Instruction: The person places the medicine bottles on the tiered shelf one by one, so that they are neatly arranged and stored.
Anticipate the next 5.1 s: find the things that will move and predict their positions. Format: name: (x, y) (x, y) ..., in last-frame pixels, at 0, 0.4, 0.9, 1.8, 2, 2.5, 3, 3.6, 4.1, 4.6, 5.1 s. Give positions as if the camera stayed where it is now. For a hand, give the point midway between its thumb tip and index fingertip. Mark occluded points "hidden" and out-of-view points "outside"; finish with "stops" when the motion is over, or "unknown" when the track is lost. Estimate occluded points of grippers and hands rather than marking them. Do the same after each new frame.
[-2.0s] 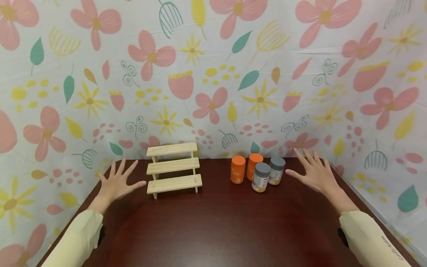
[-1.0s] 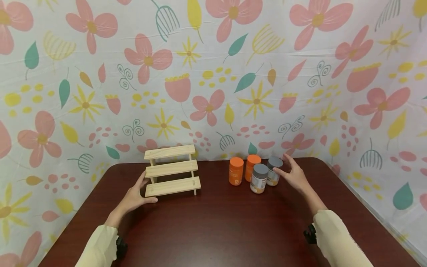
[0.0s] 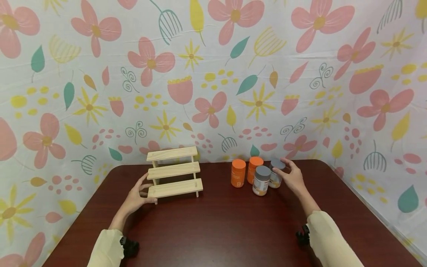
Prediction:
grey-capped medicine bottle: (276, 174) (276, 174) (281, 170) (278, 142) (272, 140) (254, 134) (232, 134) (215, 135) (199, 135) (176, 138) (166, 141)
right hand: (285, 162) (285, 162) (291, 158) (288, 130) (283, 127) (263, 122) (239, 122) (221, 122) (203, 124) (182, 126) (171, 130)

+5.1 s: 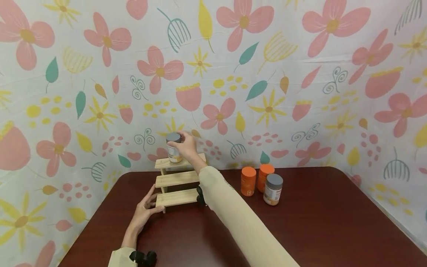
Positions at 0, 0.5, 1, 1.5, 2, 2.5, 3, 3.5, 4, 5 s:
right hand: (179, 137) (174, 140) (181, 145) (197, 149) (215, 150) (238, 156) (252, 160) (254, 166) stops

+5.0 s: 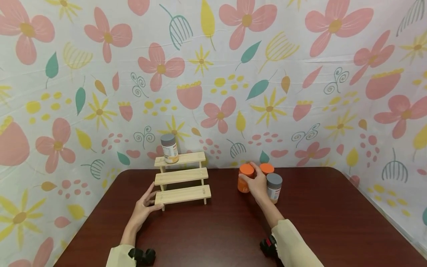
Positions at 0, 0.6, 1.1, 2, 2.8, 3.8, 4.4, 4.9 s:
orange medicine bottle: (246, 179) (242, 171) (235, 160) (208, 145) (197, 143) (190, 145) stops
right hand: (252, 168) (250, 160) (242, 150) (214, 134) (203, 131) (196, 134) (200, 135) (211, 133)

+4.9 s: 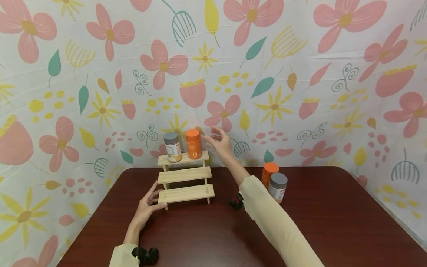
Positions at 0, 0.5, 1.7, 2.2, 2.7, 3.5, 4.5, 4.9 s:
grey-capped medicine bottle: (278, 187) (278, 187) (278, 187) (278, 187) (276, 188) (276, 188) (271, 188) (262, 186)
right hand: (215, 131) (233, 135) (286, 161) (287, 173) (285, 179) (283, 179) (280, 178) (272, 177)

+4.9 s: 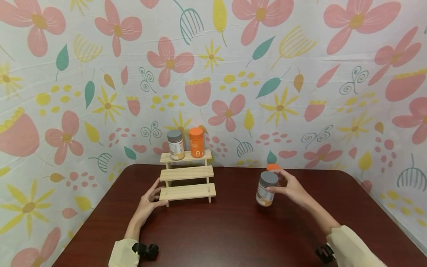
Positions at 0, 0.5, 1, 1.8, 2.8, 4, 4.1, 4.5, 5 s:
grey-capped medicine bottle: (266, 188) (252, 183) (233, 172) (200, 160) (173, 163) stops
right hand: (275, 179) (261, 173) (242, 162) (207, 151) (179, 153) (191, 155) (193, 155) (213, 154) (245, 155)

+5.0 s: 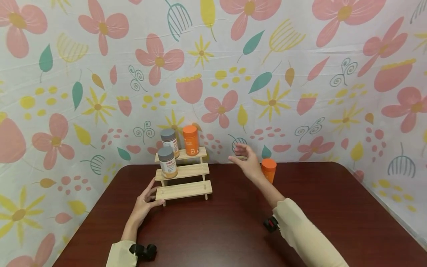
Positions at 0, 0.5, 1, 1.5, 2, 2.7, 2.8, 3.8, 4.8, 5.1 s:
orange medicine bottle: (268, 171) (268, 171) (268, 171) (268, 171) (266, 173) (265, 172) (262, 170) (223, 154) (192, 158) (191, 159)
right hand: (239, 151) (257, 149) (274, 153) (277, 158) (276, 163) (274, 161) (273, 159) (231, 144) (199, 147) (198, 148)

